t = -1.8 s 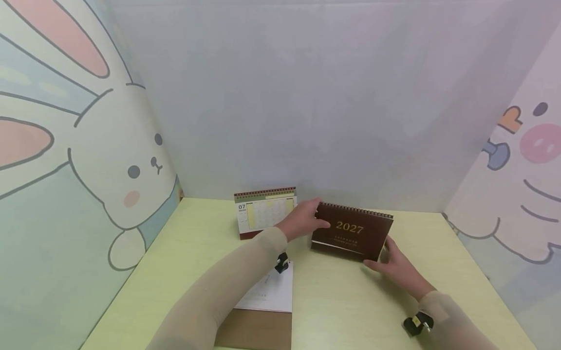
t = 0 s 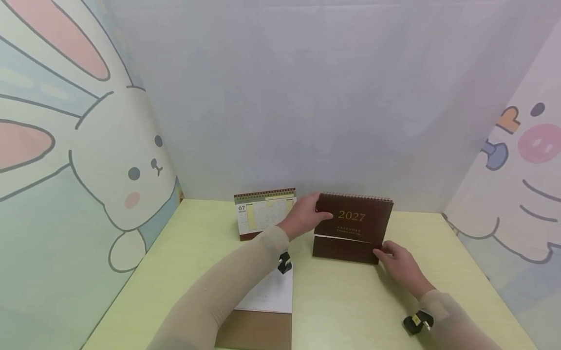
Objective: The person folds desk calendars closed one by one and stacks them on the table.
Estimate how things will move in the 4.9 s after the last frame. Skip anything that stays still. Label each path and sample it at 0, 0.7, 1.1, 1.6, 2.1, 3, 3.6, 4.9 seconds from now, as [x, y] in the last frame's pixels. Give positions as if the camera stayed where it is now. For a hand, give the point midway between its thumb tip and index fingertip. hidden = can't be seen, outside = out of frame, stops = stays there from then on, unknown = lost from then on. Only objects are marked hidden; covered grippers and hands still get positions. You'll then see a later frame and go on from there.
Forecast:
dark brown 2027 desk calendar: [351, 227] [348, 233] [347, 238] [344, 244] [340, 255] [334, 279] [335, 285] [332, 290]
left hand: [328, 204] [330, 214] [327, 218] [322, 229] [317, 239] [310, 264] [311, 272] [305, 278]
right hand: [378, 255] [382, 264] [384, 268] [387, 274] [382, 284] [377, 311] [370, 313] [372, 315]

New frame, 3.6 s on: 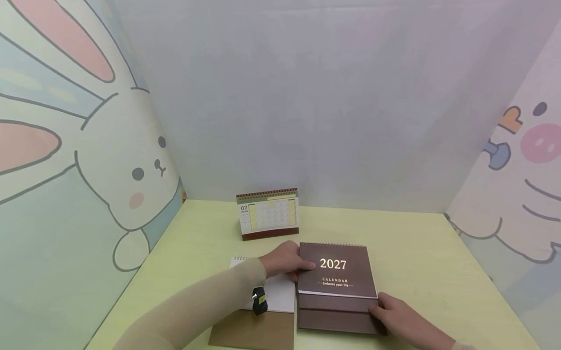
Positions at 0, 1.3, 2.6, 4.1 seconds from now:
left hand: [313, 272] [307, 278] [334, 274] unknown
right hand: [372, 313] [374, 315] [337, 276] [335, 284]

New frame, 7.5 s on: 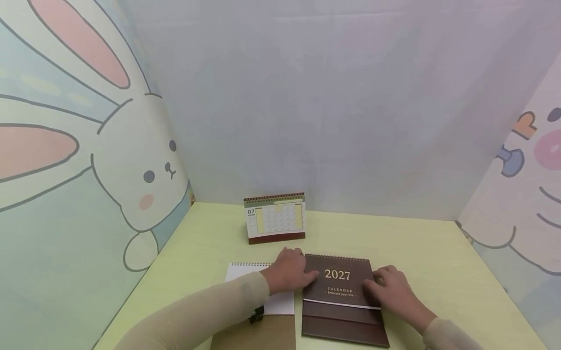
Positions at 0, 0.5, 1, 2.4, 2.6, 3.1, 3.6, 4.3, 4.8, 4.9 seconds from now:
dark brown 2027 desk calendar: [341, 297] [342, 295] [344, 292] [356, 276] [356, 276] [350, 278] [339, 278] [328, 278] [317, 278] [314, 278]
left hand: [309, 281] [310, 279] [309, 273] [321, 247] [321, 247] [314, 249] [304, 249] [293, 250] [282, 251] [280, 251]
right hand: [372, 283] [373, 280] [380, 276] [396, 257] [395, 257] [390, 258] [380, 258] [368, 258] [355, 258] [353, 258]

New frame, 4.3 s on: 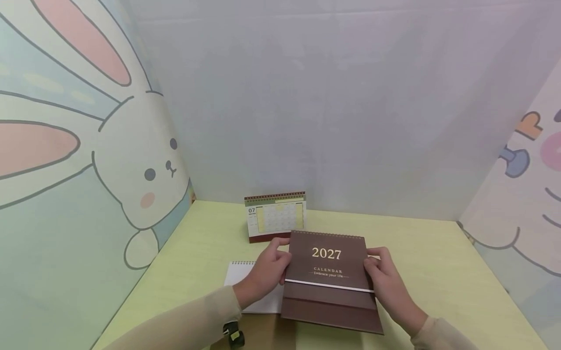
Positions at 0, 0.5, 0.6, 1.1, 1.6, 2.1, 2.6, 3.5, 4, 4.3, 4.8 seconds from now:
dark brown 2027 desk calendar: [329, 278] [317, 278] [315, 278] [303, 276] [288, 275] [273, 278] [266, 281] [260, 289] stops
left hand: [293, 249] [282, 250] [281, 251] [268, 250] [254, 250] [240, 253] [236, 255] [234, 265] [230, 274] [233, 275] [235, 276]
right hand: [369, 258] [356, 258] [354, 258] [341, 256] [325, 258] [307, 263] [299, 269] [293, 279] stops

